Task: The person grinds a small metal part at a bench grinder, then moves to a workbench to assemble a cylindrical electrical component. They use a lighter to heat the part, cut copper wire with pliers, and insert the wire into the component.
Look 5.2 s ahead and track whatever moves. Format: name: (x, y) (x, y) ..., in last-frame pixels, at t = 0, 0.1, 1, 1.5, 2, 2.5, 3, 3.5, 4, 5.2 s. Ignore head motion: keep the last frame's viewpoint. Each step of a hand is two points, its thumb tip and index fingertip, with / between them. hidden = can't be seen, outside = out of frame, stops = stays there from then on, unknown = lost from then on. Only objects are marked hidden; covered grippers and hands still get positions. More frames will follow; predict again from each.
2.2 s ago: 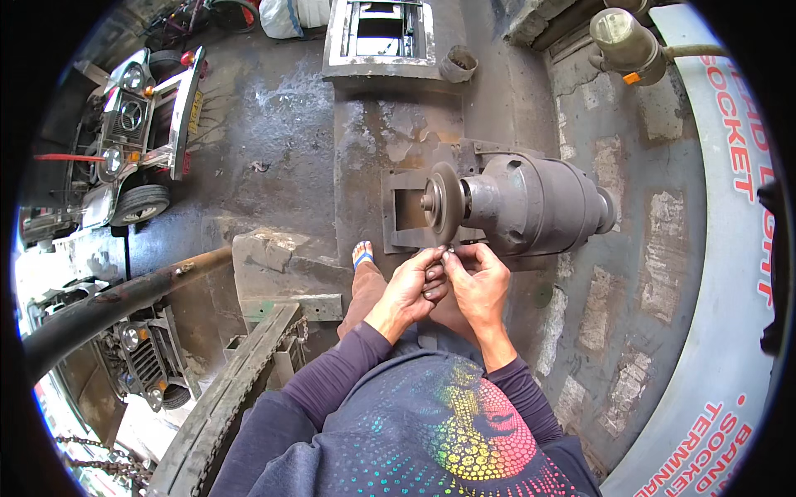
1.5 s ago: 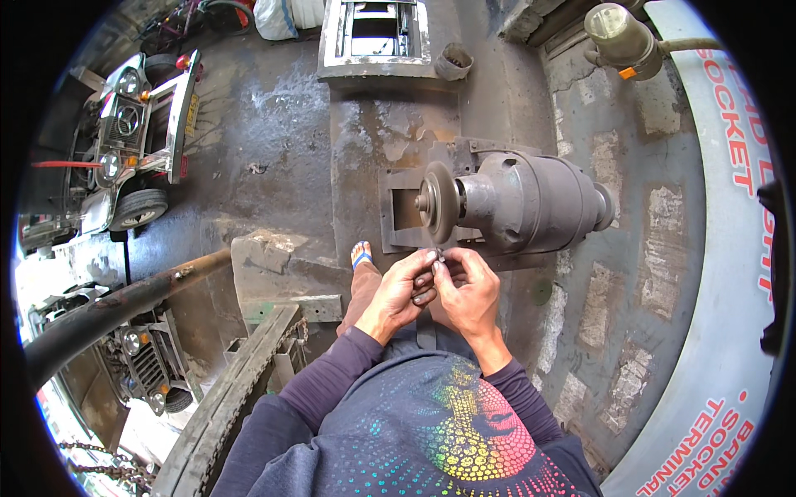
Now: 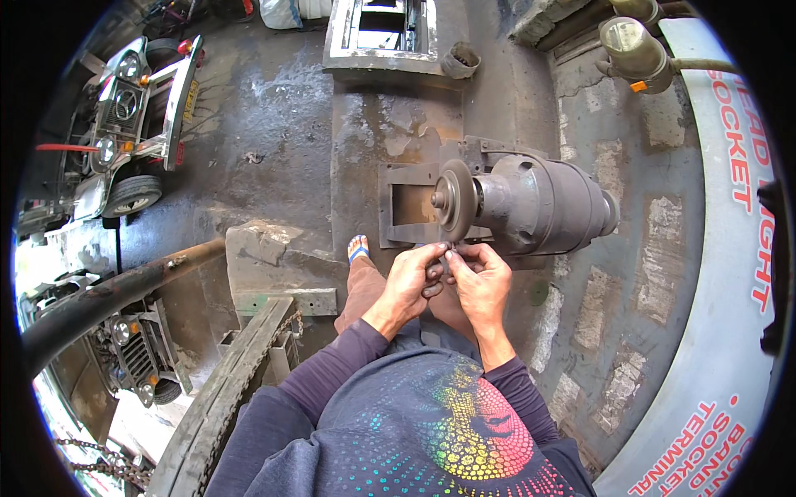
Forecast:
small metal part: (449, 247) (448, 247) (466, 270) (457, 277) (449, 284) (449, 264) (454, 248) (456, 244) (451, 253) (453, 242)
left hand: (440, 245)/(448, 250) (439, 245)/(447, 250) (421, 263)/(444, 256) (422, 262)/(450, 260) (440, 286)/(445, 285) (438, 261)/(447, 261) (439, 245)/(448, 247) (441, 241)/(450, 243) (443, 251)/(450, 250) (440, 240)/(452, 242)
right hand: (452, 252)/(454, 252) (450, 252)/(453, 252) (468, 283)/(475, 272) (436, 290)/(440, 276) (456, 279)/(457, 277) (452, 275)/(458, 264) (455, 261)/(463, 252) (455, 254)/(464, 246) (451, 262)/(457, 255) (454, 250)/(464, 251)

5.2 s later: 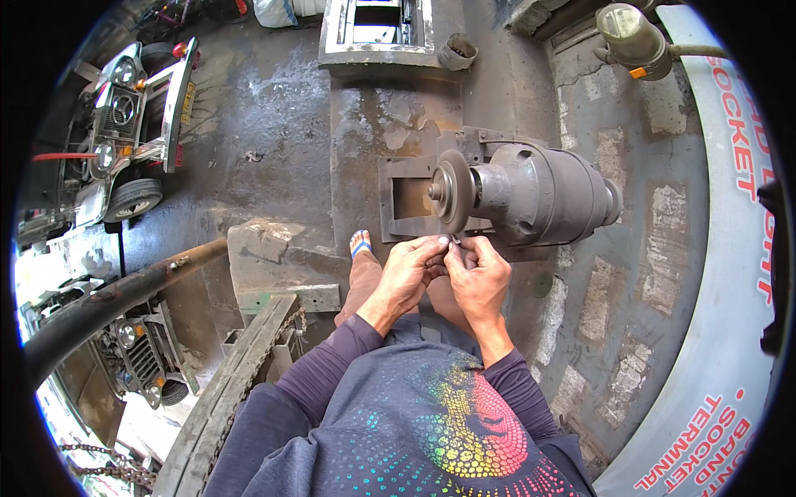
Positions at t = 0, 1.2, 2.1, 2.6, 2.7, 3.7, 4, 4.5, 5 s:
small metal part: (451, 240) hidden hidden hidden (443, 265) (449, 239) (452, 240) (448, 255) (447, 239)
left hand: (438, 239)/(450, 240) (415, 253)/(443, 252) (432, 284)/(434, 284) (440, 259)/(447, 265) (438, 259)/(448, 264) (434, 235)/(443, 238) (440, 240)/(448, 240) (440, 249)/(446, 250) (437, 238)/(446, 239)
right hand: (452, 248)/(463, 250) (465, 284)/(459, 283) (436, 291)/(433, 285) (448, 276)/(455, 266) (449, 277)/(457, 267) (450, 247)/(455, 249) (455, 247)/(457, 249) (448, 267)/(456, 257) (450, 248)/(455, 247)

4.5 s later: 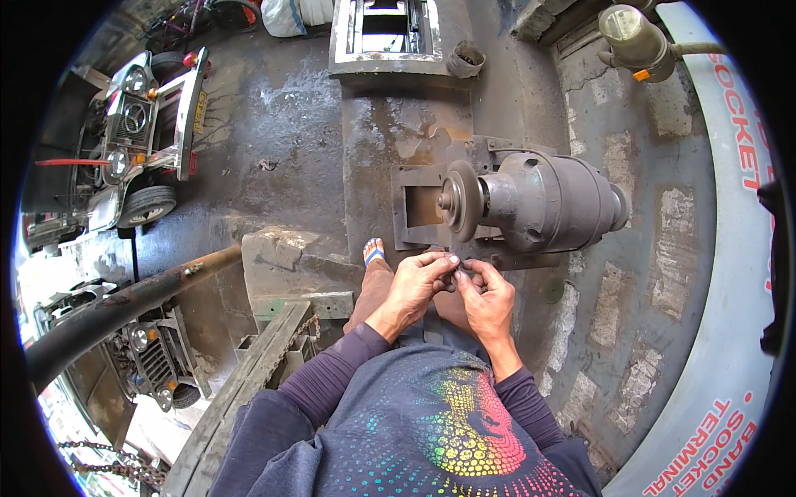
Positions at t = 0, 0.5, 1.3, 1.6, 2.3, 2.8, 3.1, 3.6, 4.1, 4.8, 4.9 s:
small metal part: (459, 263) (458, 247) (466, 275) (462, 278) (453, 287) (459, 265) (453, 248) (456, 248) (458, 259) (457, 249) (458, 249)
left hand: (451, 257)/(456, 258) (448, 247)/(457, 247) (454, 266)/(463, 273) (421, 248)/(457, 259) (430, 260)/(453, 259) (450, 263)/(459, 265) (443, 249)/(453, 248) (446, 246)/(457, 246) (450, 255)/(457, 256) (446, 248)/(454, 247) (448, 247)/(455, 247)
right hand: (459, 274)/(466, 265) (460, 256)/(465, 255) (459, 279)/(471, 266) (500, 286)/(494, 286) (450, 294)/(456, 283) (462, 279)/(468, 267) (457, 260)/(461, 250) (458, 256)/(462, 248) (464, 272)/(468, 263) (460, 256)/(462, 249) (461, 255)/(463, 249)

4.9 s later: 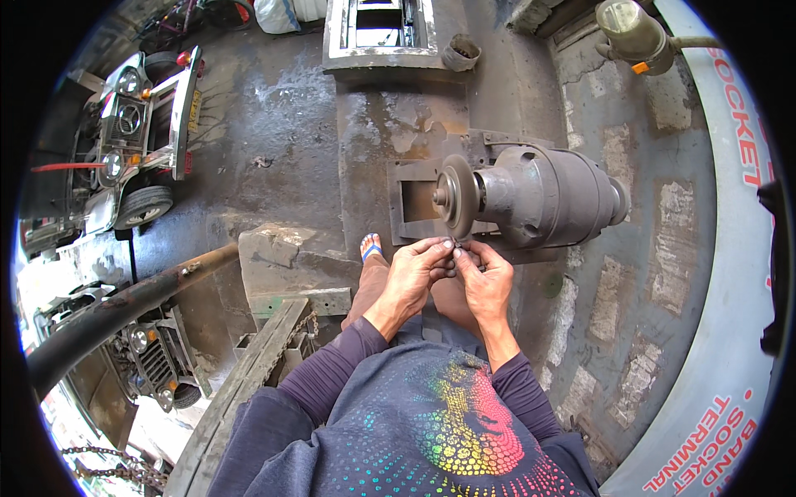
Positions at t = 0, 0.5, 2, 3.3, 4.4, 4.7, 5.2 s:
left hand: (444, 243)/(452, 243) (449, 252)/(455, 250) (479, 431)/(479, 425) (537, 465)/(539, 464) outside outside outside
right hand: (457, 251)/(459, 244) (478, 250)/(469, 248) outside outside outside outside outside

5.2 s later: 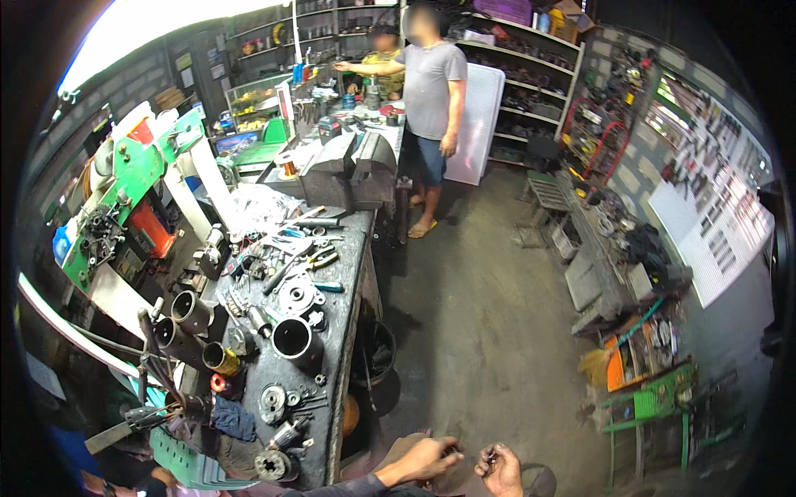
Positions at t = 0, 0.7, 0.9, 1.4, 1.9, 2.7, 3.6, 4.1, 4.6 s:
black cylindrical motor housing: (392, 119) (392, 119) (392, 119) (392, 119) (392, 119) (388, 121) (356, 138) stops
left hand: (460, 457)/(457, 448) (377, 168)/(372, 162) (351, 153)/(338, 150) (340, 171)/(329, 173) (337, 182)/(325, 192) (345, 152)/(337, 153) (367, 146)/(343, 134) (372, 138)/(341, 133) (384, 182)/(367, 182)
right hand: (497, 445)/(490, 450) (468, 245)/(467, 246) (434, 192)/(435, 192) (372, 167)/(367, 166) (389, 129)/(386, 120) (391, 122)/(384, 113) (375, 132)/(353, 126) (373, 119)/(369, 117) (380, 170)/(381, 180)

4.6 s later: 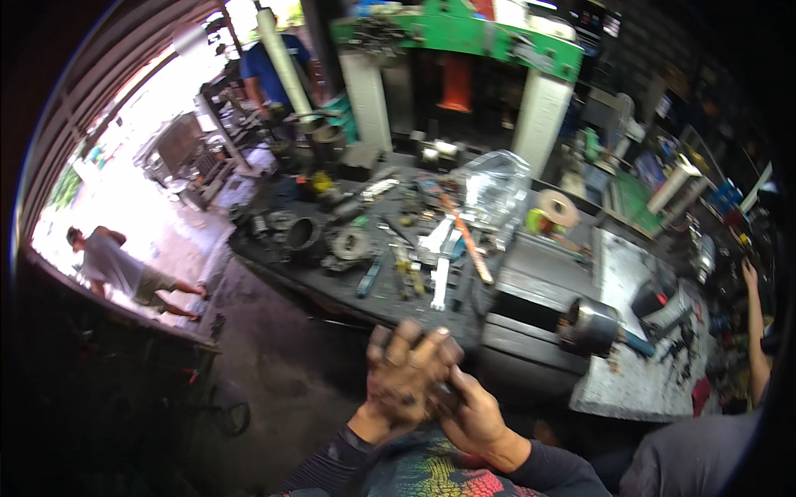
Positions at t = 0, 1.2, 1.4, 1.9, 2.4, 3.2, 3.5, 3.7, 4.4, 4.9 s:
left hand: (439, 369)/(441, 337) (310, 406)/(304, 398) (313, 415)/(308, 406) (312, 415)/(308, 408) (306, 408)/(302, 402) (258, 363)/(257, 364) (247, 338)/(250, 341) (247, 334)/(250, 336) (243, 325)/(246, 329) (243, 335)/(244, 341)
right hand: (466, 367)/(434, 362) (335, 300)/(352, 296) (337, 295)/(352, 287) (335, 293)/(348, 286) (333, 288)/(344, 282) (263, 365)/(264, 358) (282, 245)/(289, 235) (330, 210)/(338, 207) (371, 193)/(380, 195) (371, 198)/(384, 200)

